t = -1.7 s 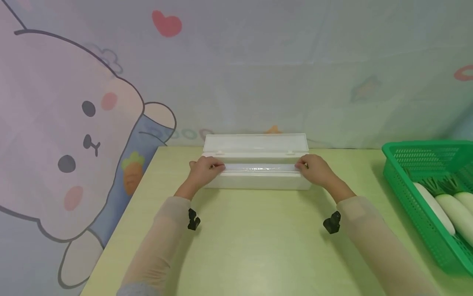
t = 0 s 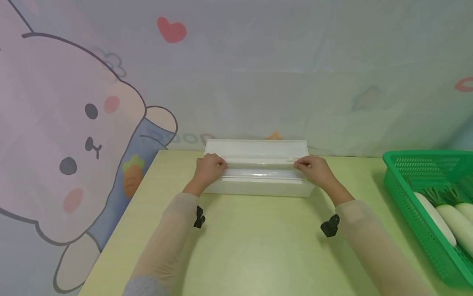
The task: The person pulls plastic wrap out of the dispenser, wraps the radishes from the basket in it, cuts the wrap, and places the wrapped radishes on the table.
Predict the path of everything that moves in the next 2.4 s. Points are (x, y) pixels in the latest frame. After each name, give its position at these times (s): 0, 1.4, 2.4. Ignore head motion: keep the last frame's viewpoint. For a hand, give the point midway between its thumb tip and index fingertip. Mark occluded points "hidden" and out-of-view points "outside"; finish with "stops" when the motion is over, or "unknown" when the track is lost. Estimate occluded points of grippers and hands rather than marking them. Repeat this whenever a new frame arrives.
clear plastic wrap sheet: (260, 168) (258, 161) (256, 155)
left hand: (227, 164) (218, 147) (211, 133)
right hand: (290, 164) (294, 147) (297, 135)

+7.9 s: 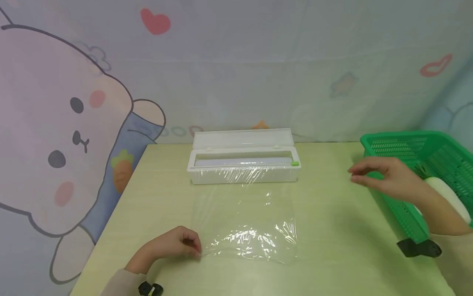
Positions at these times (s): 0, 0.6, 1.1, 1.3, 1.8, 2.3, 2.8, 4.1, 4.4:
white radish with green leaves: hidden (407, 192) (407, 192) (407, 192) (407, 192) (407, 192) hidden (417, 135) (393, 121)

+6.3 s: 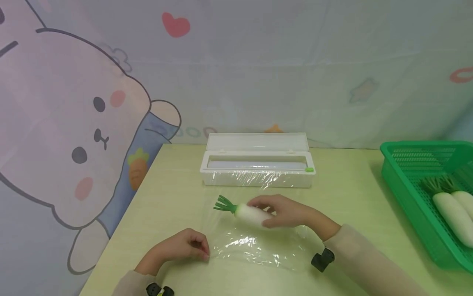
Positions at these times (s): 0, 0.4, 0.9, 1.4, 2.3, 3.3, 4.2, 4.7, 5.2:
clear plastic wrap sheet: (256, 222) (256, 222) (256, 222) (256, 222) (255, 221) (255, 215) (255, 210) stops
white radish with green leaves: (259, 217) (257, 223) (257, 228) (257, 229) (258, 227) (258, 227) (260, 222) stops
left hand: (207, 251) (207, 251) (207, 249) (207, 248) (207, 247) (206, 238) (207, 217) (211, 206) (212, 209)
right hand: (252, 209) (250, 216) (252, 221) (255, 220) (291, 256) (295, 243) (297, 220) (293, 213) (292, 219)

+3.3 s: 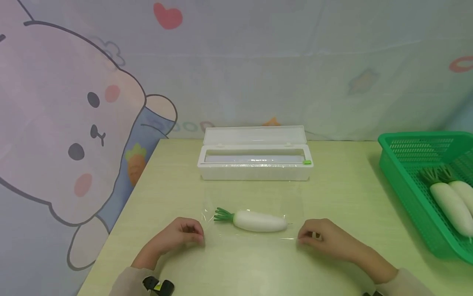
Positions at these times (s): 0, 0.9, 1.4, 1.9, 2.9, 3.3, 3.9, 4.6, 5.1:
clear plastic wrap sheet: (253, 210) (252, 204) (254, 202) (254, 202) (254, 203) (254, 202) (255, 198) (256, 192) (257, 187)
white radish with green leaves: (256, 221) (258, 216) (257, 218) (257, 218) (256, 220) (254, 220) (256, 211) (258, 203) (259, 196)
left hand: (204, 233) (205, 212) (209, 202) (210, 204) (238, 227) (236, 219) (237, 207) (239, 202) (240, 193)
right hand: (294, 236) (295, 213) (291, 206) (290, 212) (271, 221) (267, 221) (268, 211) (268, 202) (270, 194)

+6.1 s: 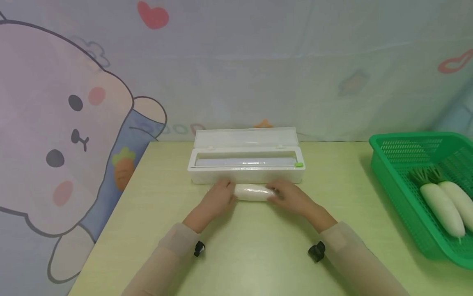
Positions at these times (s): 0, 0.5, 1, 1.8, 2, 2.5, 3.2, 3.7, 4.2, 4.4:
small green slide cutter: (299, 164) (299, 164) (299, 164) (297, 165) (296, 165) (243, 165) (192, 165) hidden hidden hidden
left hand: (233, 189) (246, 181) (284, 163) (294, 165) (293, 165) (245, 165) (195, 164) (216, 167) stops
right hand: (265, 190) (275, 178) (291, 162) (292, 165) (291, 165) (292, 166) (291, 166) (287, 167) stops

